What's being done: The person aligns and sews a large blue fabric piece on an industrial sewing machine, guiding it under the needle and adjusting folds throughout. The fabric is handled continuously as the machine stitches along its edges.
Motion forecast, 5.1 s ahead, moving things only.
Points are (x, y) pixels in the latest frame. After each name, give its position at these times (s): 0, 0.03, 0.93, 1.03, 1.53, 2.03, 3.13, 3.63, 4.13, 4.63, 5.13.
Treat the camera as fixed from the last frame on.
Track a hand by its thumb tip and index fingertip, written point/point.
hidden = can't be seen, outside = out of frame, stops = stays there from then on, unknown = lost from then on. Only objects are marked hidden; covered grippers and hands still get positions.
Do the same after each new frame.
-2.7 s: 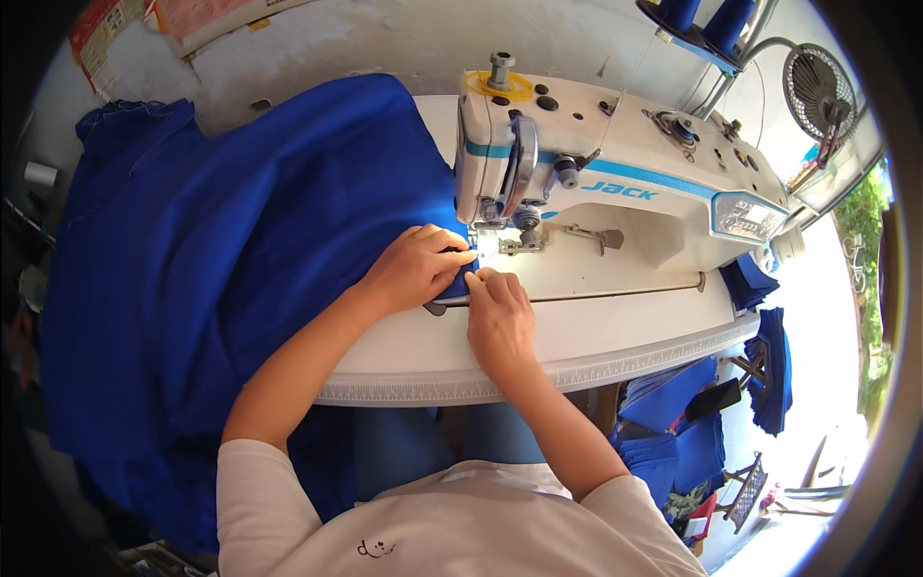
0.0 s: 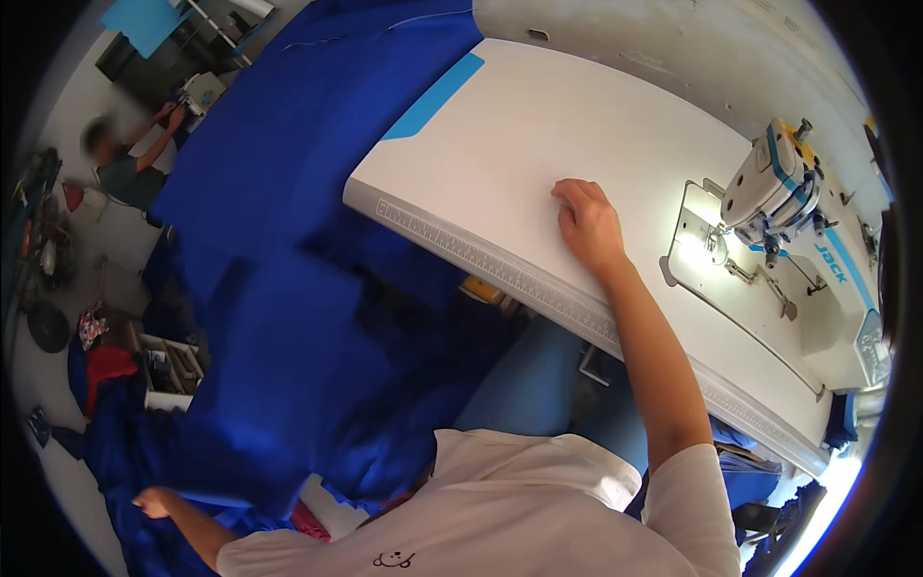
large blue fabric panel: (260, 382) (283, 390) (350, 351) (350, 351) (350, 351) (350, 351) hidden hidden hidden hidden hidden
large blue fabric panel: (281, 137) (281, 137) (281, 137) (281, 137) (282, 148) (248, 120) (434, 177) (466, 200) (498, 196) (596, 225) (587, 219)
left hand: (139, 495)/(152, 493) (128, 488)/(142, 490) (481, 318)/(475, 306) (473, 301)/(464, 285) (355, 217)/(359, 206) (324, 86)/(337, 62) (591, 234)/(600, 211) (658, 231)/(671, 221) (683, 224)/(689, 215) (523, 178)/(515, 151) (527, 155)/(523, 133)
right hand: (567, 212)/(555, 196) (566, 212)/(555, 199) (584, 245)/(574, 238) (578, 243)/(569, 236) (581, 243)/(571, 236) (583, 241)/(574, 232) (608, 271)/(641, 230) (677, 275)/(676, 262) (750, 301)/(746, 287) (730, 323)/(731, 309) (725, 312)/(729, 296)

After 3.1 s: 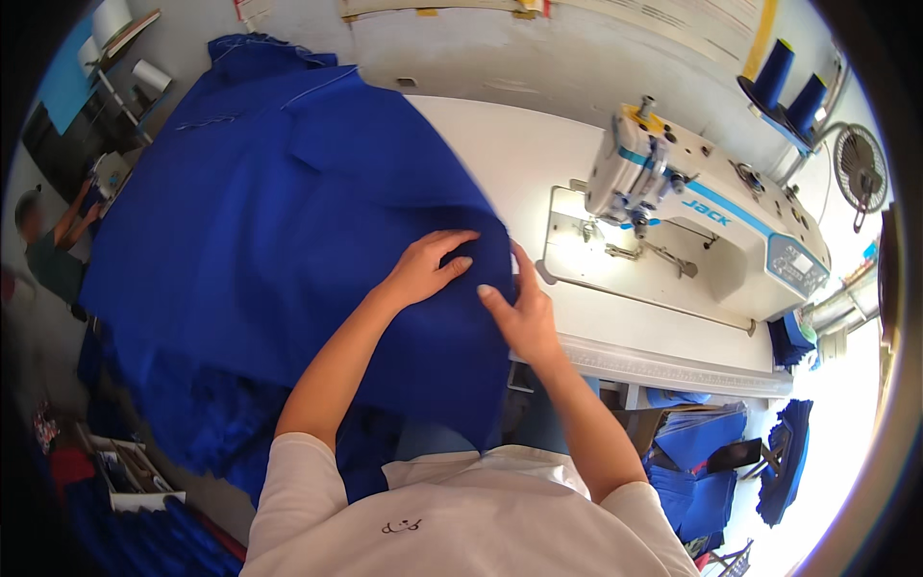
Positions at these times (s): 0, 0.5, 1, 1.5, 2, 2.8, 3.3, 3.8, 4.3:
large blue fabric panel: (303, 238) (342, 252) (376, 242) (466, 248) (463, 244) (442, 241) stops
small blue fabric piece: hidden hidden hidden hidden hidden (657, 467) (652, 489) (581, 364) (547, 339)
left hand: (468, 257)/(474, 234) (538, 238)/(550, 226) (562, 226)/(567, 216) (404, 220)/(394, 197) (405, 198)/(401, 178) outside/(686, 534) (592, 467)/(630, 462) (541, 289)/(549, 271) (531, 308)/(547, 301)
right hand: (491, 286)/(516, 242) (563, 273)/(561, 261) (648, 275)/(640, 264) (629, 300)/(626, 287) (622, 292)/(622, 277) (675, 499)/(686, 497) (666, 517)/(666, 517) (581, 362)/(582, 352) (573, 350)/(585, 341)

